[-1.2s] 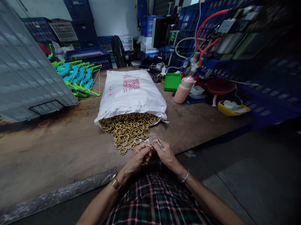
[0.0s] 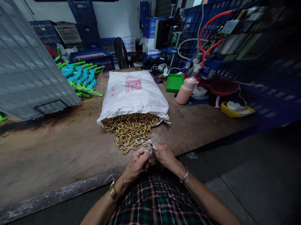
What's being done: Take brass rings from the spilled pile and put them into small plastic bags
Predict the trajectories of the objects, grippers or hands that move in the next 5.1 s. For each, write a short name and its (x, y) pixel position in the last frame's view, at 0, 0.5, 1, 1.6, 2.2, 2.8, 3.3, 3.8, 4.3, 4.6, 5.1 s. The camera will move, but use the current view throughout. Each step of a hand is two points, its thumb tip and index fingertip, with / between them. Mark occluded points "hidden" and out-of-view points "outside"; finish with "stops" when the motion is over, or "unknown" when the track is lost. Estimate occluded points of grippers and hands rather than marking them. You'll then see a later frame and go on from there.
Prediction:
small thread snips: (153, 146) (147, 141) (149, 140) (151, 141) (152, 142) (152, 143) (150, 148) (148, 148) (153, 140) (151, 134) (150, 134)
handful of brass rings: (140, 162) (133, 162) (132, 158) hidden hidden hidden hidden hidden (143, 169) (139, 160) (136, 157)
left hand: (150, 151)/(149, 158) (135, 150)/(137, 152) (136, 148)/(135, 150) (143, 148)/(148, 145) (145, 150)/(147, 151) (146, 147)/(146, 152) (146, 146)/(146, 150) (146, 146)/(145, 151) (148, 151)/(148, 155) (142, 147)/(143, 151) (139, 147)/(141, 149)
right hand: (157, 150)/(152, 148) (146, 143)/(147, 142) (149, 141)/(148, 143) (145, 150)/(146, 148) (145, 144)/(146, 148) (146, 143)/(147, 150) (151, 150)/(147, 151) (153, 151)/(148, 149) (155, 142)/(152, 141) (149, 134)/(150, 134) (150, 134)/(150, 134)

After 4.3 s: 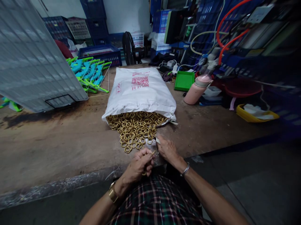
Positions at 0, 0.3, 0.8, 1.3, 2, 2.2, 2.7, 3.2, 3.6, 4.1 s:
small thread snips: (158, 141) (156, 134) (155, 134) (157, 137) (152, 142) (152, 144) (153, 143) (148, 149) (148, 150) (144, 157)
handful of brass rings: (145, 171) (141, 161) (139, 157) (141, 158) hidden hidden hidden hidden (137, 180) (137, 179)
brass ring: hidden hidden hidden (152, 142) (145, 144) (145, 144) (146, 146) (141, 153) (141, 158) (138, 158)
left hand: (152, 152)/(151, 157) (146, 147)/(146, 152) (143, 147)/(144, 149) (145, 141)/(146, 144) (145, 144)/(146, 147) (146, 145)/(146, 148) (146, 147)/(147, 152) (142, 155)/(143, 160) (139, 160)/(140, 163) (138, 160)/(137, 164)
right hand: (159, 143)/(156, 141) (153, 134)/(154, 134) (154, 134)/(155, 134) (153, 136)/(152, 138) (146, 143)/(147, 147) (147, 144)/(147, 146) (147, 143)/(149, 151) (142, 151)/(144, 154) (141, 153)/(142, 157) (148, 159)/(143, 161)

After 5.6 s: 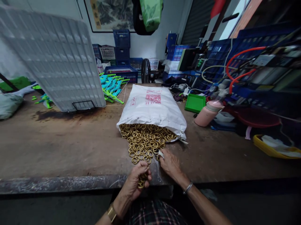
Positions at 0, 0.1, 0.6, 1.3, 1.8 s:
handful of brass rings: (142, 180) (143, 179) (145, 172) (146, 174) (148, 177)
brass ring: (159, 158) (159, 159) (153, 158) stops
left hand: (147, 166)/(147, 165) (149, 166)/(148, 163) (147, 160)/(147, 162) (150, 160)/(151, 158) (153, 160)/(153, 164)
right hand: (163, 156)/(160, 154) (163, 156)/(160, 155) (157, 156)/(154, 156) (155, 159)/(154, 160) (154, 158)/(153, 163)

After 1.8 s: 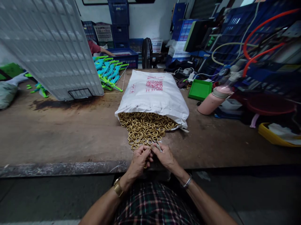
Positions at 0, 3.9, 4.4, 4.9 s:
small thread snips: (159, 147) (164, 151) (167, 149) (164, 150)
right hand: (152, 146)/(152, 151) (163, 152)/(163, 150) (162, 148)/(160, 147) unknown

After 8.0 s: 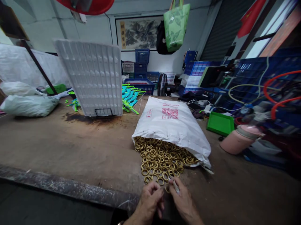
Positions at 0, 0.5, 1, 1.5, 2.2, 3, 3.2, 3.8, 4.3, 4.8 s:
small thread snips: (175, 186) (178, 189) (180, 188) (173, 194) (173, 182) (175, 179) (176, 181) (174, 184) (173, 187) (167, 191)
brass ring: hidden hidden hidden hidden hidden (164, 181) (168, 188) (166, 189) stops
left hand: (164, 188)/(162, 194) (169, 191)/(167, 198) (171, 192)/(168, 196) (169, 190)/(167, 197) (164, 191)/(164, 199) (162, 181)/(161, 179) (166, 186)/(169, 184) (166, 188)/(166, 194) (164, 186)/(164, 193) (164, 188)/(162, 196)
right hand: (169, 184)/(169, 185) (168, 183)/(169, 190) (171, 185)/(173, 194) (174, 195)/(170, 197) (174, 184)/(171, 182) (168, 179)/(168, 183) (167, 184)/(169, 188) (168, 183)/(169, 193) (169, 187)/(168, 193) (171, 200)/(164, 193)

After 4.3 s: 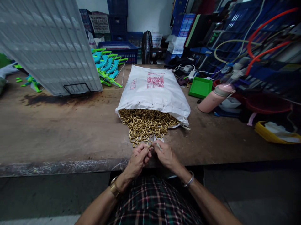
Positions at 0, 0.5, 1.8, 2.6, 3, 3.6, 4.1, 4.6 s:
small thread snips: (158, 146) (153, 149) (157, 144) (154, 150) (151, 151) (147, 143) (152, 145) (152, 145)
handful of brass rings: hidden hidden hidden hidden hidden (131, 160) (135, 159) (141, 160)
left hand: (149, 147)/(150, 152) (150, 148)/(149, 154) (149, 148)/(149, 151) (147, 148)/(147, 154) (148, 149)/(146, 155) (134, 149)/(136, 150) (140, 147)/(140, 149) (145, 147)/(146, 151)
right hand: (154, 146)/(154, 150) (156, 154)/(150, 151) (151, 145)/(151, 147) (152, 149)/(152, 154) (154, 155)/(149, 153) (147, 144)/(147, 142) (150, 145)/(148, 144) (147, 144)/(148, 150)

